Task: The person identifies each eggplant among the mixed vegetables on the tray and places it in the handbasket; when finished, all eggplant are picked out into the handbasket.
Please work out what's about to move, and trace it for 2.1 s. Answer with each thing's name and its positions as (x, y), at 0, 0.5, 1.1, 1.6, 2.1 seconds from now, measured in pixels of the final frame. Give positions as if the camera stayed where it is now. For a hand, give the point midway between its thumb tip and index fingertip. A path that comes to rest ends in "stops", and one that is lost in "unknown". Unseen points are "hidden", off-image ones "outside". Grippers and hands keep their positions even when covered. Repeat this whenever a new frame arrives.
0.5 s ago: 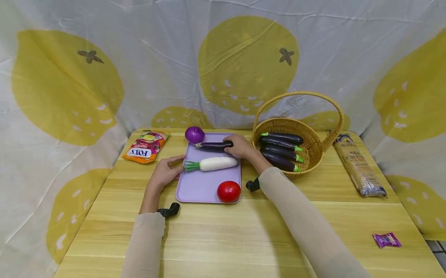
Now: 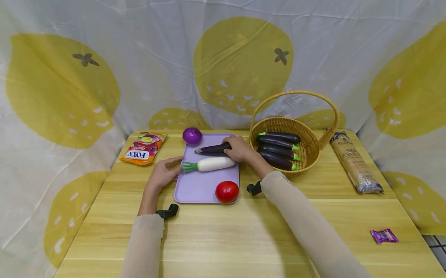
dark purple eggplant with a pale stem: (214, 149) (219, 144) (245, 143) (276, 143) (280, 146)
right hand: (218, 146) (224, 143) (251, 143) (283, 146) (288, 148)

